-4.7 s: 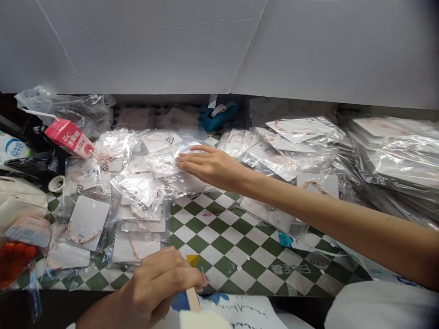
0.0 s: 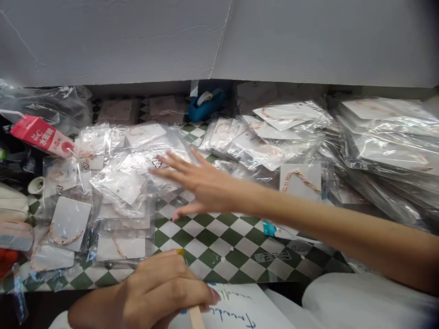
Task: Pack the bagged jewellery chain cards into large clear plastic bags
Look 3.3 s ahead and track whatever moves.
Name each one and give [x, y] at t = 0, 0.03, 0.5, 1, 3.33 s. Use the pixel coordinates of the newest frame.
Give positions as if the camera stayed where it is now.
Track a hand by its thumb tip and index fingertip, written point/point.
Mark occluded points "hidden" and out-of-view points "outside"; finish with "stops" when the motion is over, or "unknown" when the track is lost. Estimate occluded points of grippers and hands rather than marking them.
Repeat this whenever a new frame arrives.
white ice cream bar on a wooden stick: [197, 319] [197, 319] [205, 319] hidden [278, 316]
right hand: [171, 199]/[153, 162] [173, 203]/[153, 169] [182, 140]/[164, 129] [182, 118]/[164, 112] [351, 135]/[333, 120]

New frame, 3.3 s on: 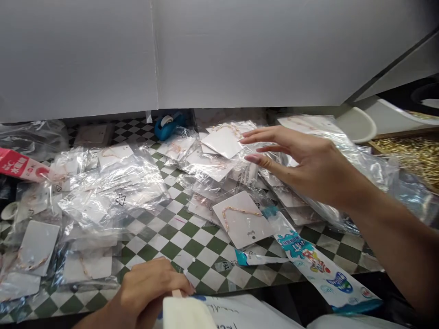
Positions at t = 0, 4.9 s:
white ice cream bar on a wooden stick: [187, 313] [215, 318]
large clear plastic bag with recycling mark: [118, 192] [113, 222]
left hand: [180, 302]/[189, 298] [122, 215]/[135, 210]
right hand: [247, 159]/[239, 146] [198, 300]/[185, 288]

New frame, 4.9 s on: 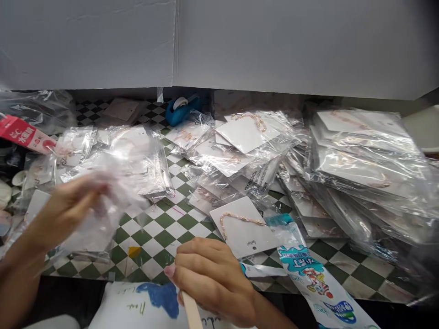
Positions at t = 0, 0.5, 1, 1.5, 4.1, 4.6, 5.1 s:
white ice cream bar on a wooden stick: [193, 313] outside [195, 315] [196, 328] outside outside outside
large clear plastic bag with recycling mark: [106, 201] [312, 119] [222, 166] stops
clear pack of bagged chain cards: [141, 155] [141, 155] [141, 155] [130, 156] hidden [134, 162] hidden
left hand: [116, 195]/[131, 192] [258, 164]/[252, 163] [143, 191]/[143, 161] [110, 180]/[129, 162] unknown
right hand: [178, 292]/[167, 277] [185, 298]/[170, 286] [185, 278]/[170, 269] [182, 269]/[169, 261] [227, 306]/[210, 311] [234, 306]/[219, 308] [240, 310]/[218, 305]

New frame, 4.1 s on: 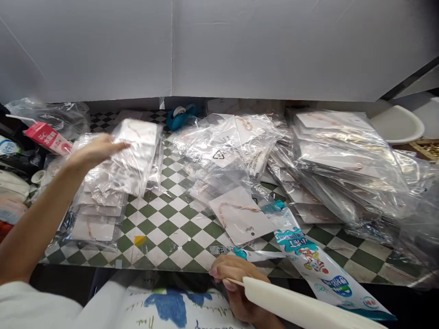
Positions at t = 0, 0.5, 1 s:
white ice cream bar on a wooden stick: [302, 307] [281, 293] [263, 288]
right hand: [227, 273]/[211, 277] [234, 274]/[220, 275] [239, 275]/[219, 273]

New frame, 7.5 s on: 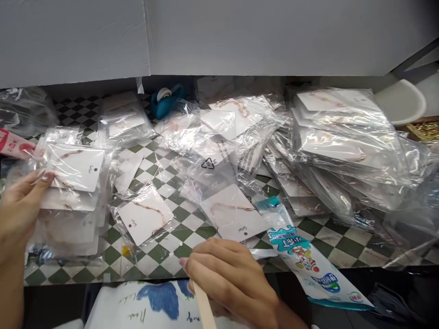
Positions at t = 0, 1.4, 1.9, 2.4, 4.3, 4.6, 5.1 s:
white ice cream bar on a wooden stick: [205, 311] [209, 290] [210, 279] [227, 271] [215, 284] [224, 287] [214, 284]
clear pack of bagged chain cards: [124, 122] [124, 122] [124, 122] [96, 112] [93, 109] stops
single bagged chain card: [176, 122] [176, 122] [176, 122] [176, 122] [177, 123] [176, 125] [176, 104]
left hand: [58, 173]/[59, 172] [156, 240]/[161, 200] [143, 159]/[132, 120] [83, 109]/[83, 118] [161, 139]/[171, 118] [164, 139]/[172, 116] [152, 112]/[156, 111]
right hand: [194, 288]/[182, 271] [191, 227]/[180, 223] [197, 222]/[180, 222] [196, 222]/[182, 222] [207, 260]/[189, 251] [209, 264]/[196, 258] [201, 260]/[189, 250]

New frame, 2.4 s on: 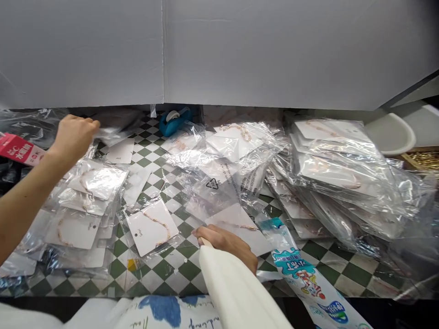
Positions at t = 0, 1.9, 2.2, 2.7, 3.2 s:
white ice cream bar on a wooden stick: [235, 291] [224, 302] [233, 305] [224, 302] [233, 313]
single bagged chain card: [181, 143] [186, 141] [185, 143] [187, 126] hidden
left hand: [102, 126]/[100, 132] [169, 154]/[180, 136] [173, 155]/[181, 134] [164, 131]/[167, 129] unknown
right hand: [204, 239]/[190, 237] [216, 277]/[199, 268] [219, 282]/[206, 275] [211, 277]/[199, 267] [217, 247]/[202, 247]

